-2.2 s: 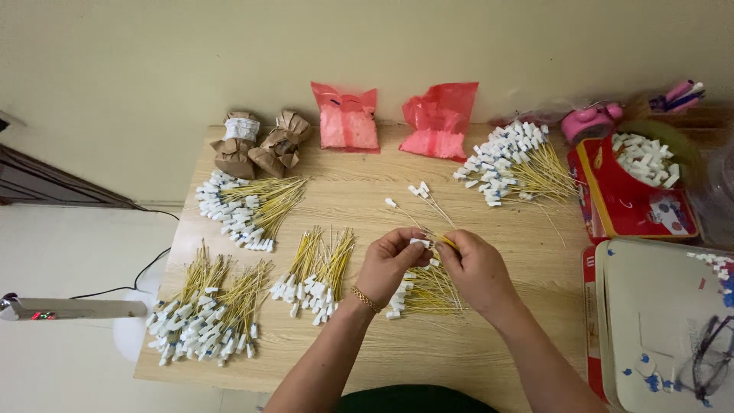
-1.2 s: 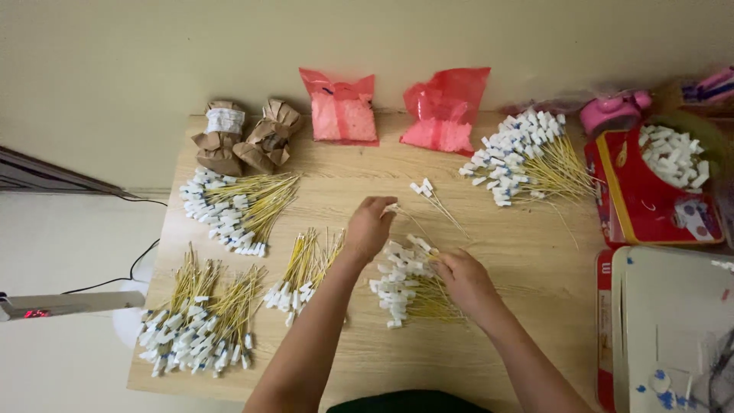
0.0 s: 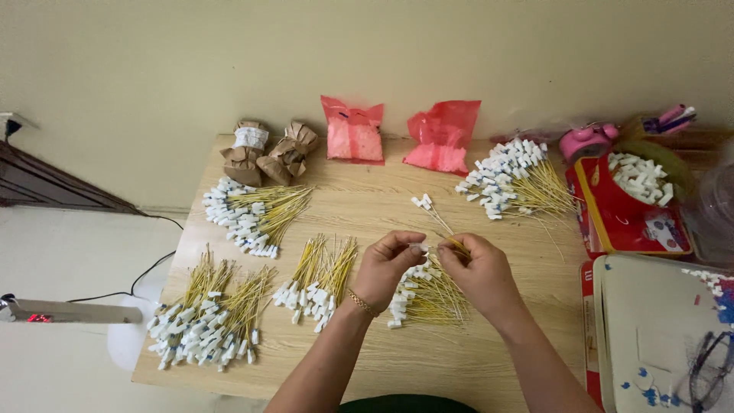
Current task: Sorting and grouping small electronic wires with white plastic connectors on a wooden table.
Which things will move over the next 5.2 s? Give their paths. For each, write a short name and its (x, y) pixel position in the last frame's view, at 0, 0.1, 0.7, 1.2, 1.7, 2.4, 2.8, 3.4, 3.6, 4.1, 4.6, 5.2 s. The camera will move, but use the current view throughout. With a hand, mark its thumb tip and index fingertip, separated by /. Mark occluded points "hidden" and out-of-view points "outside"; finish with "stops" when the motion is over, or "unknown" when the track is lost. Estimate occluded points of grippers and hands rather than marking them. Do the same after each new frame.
single wire with white connector: (430, 212) (430, 212) (430, 212) (430, 212) (430, 212) (428, 225) (417, 219) (428, 239) (428, 243) (428, 241) (436, 244) (437, 246)
small bunch of bare yellow wires: (454, 244) (455, 246) (458, 249) (456, 247) (444, 248) (457, 244) (462, 228) (459, 242) (463, 246) stops
left hand: (420, 250)/(421, 237) (418, 250)/(418, 234) (421, 251)/(422, 235) (422, 253)/(422, 240) (425, 254)/(425, 245) (414, 216)/(418, 206) (412, 225)/(411, 214) (432, 240)/(433, 234) (431, 239)/(434, 238) (421, 237)/(427, 230) (423, 236)/(430, 233) (427, 238)/(429, 237)
right hand: (441, 255)/(441, 250) (443, 255)/(442, 251) (445, 255)/(448, 252) (442, 257)/(441, 254) (444, 257)/(443, 257) (455, 249)/(451, 253) (456, 237)/(456, 228) (448, 249)/(446, 242) (449, 251)/(448, 246) (452, 253)/(450, 251) stops

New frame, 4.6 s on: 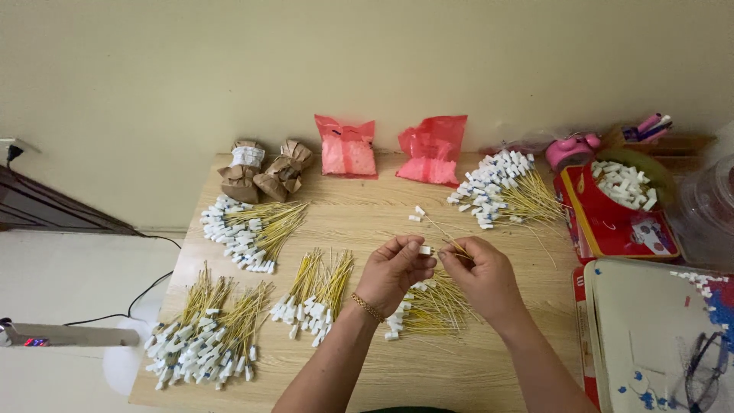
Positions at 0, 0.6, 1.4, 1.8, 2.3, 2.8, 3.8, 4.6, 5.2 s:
single wire with white connector: (425, 250) (427, 253) (424, 263) (427, 276) hidden hidden hidden hidden hidden
single wire with white connector: (428, 224) (428, 224) (428, 224) (428, 224) (418, 225) (413, 252) (410, 268) (409, 272) (419, 278)
small bunch of bare yellow wires: (458, 252) (453, 254) (439, 261) hidden hidden hidden hidden hidden hidden
left hand: (413, 242)/(420, 240) (417, 245)/(420, 244) (417, 257)/(417, 258) (404, 232)/(400, 223) (410, 231)/(406, 224) (414, 254)/(415, 249) (413, 255)/(416, 258) (408, 267)/(409, 260) (412, 272)/(417, 265)
right hand: (444, 259)/(443, 257) (441, 261)/(442, 260) (436, 269)/(435, 272) (436, 283)/(431, 285) (450, 249)/(448, 254) (429, 258)/(427, 254) (431, 266)/(430, 266) (440, 275)/(437, 272) (439, 278)/(437, 277)

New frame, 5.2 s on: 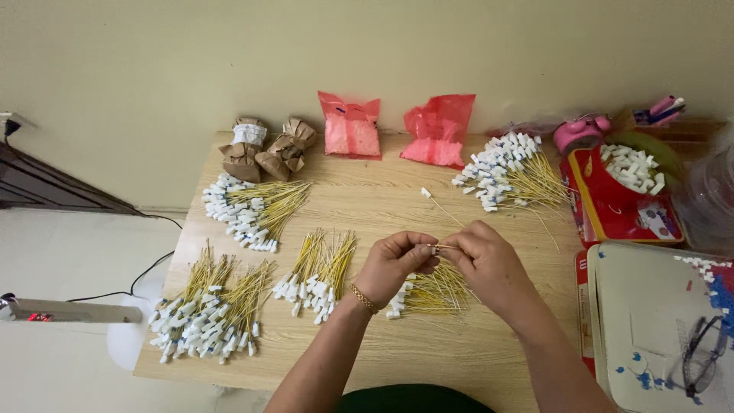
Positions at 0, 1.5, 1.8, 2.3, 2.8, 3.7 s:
single wire with white connector: (440, 205) (431, 213) (434, 208) (435, 222) (440, 228) (444, 236)
left hand: (422, 247)/(426, 240) (418, 211)/(418, 205) (425, 211)/(426, 202) (422, 222)/(427, 213) (424, 223)/(432, 217) (430, 230)/(435, 225)
right hand: (450, 252)/(447, 251) (462, 227)/(461, 224) (453, 216)/(451, 211) (456, 232)/(454, 227) (456, 237)/(457, 235) (462, 242)/(460, 242)

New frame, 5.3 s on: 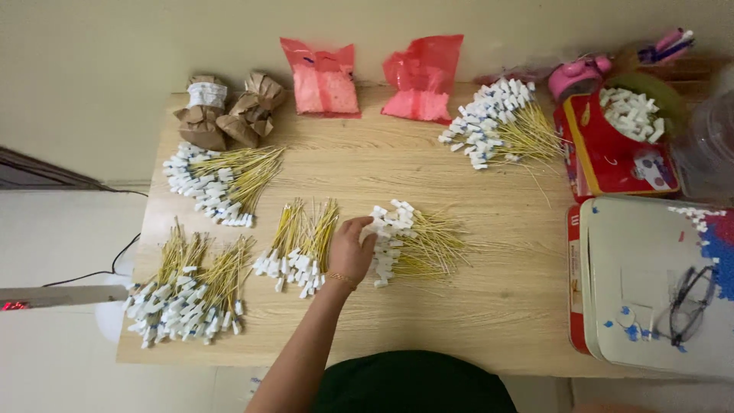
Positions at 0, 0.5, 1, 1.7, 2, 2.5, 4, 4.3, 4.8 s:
bundle of yellow wires with white connectors: (413, 242) (413, 242) (413, 242) (413, 242) (409, 263) (409, 264) (407, 207) (408, 218) (415, 220)
left hand: (372, 238)/(371, 221) (372, 230)/(374, 224) (362, 244)/(363, 236) (323, 247)/(332, 242) (372, 255)/(373, 248) (402, 330)/(376, 307) (337, 262)/(302, 231) (422, 271)/(403, 261) (417, 218)/(406, 218)

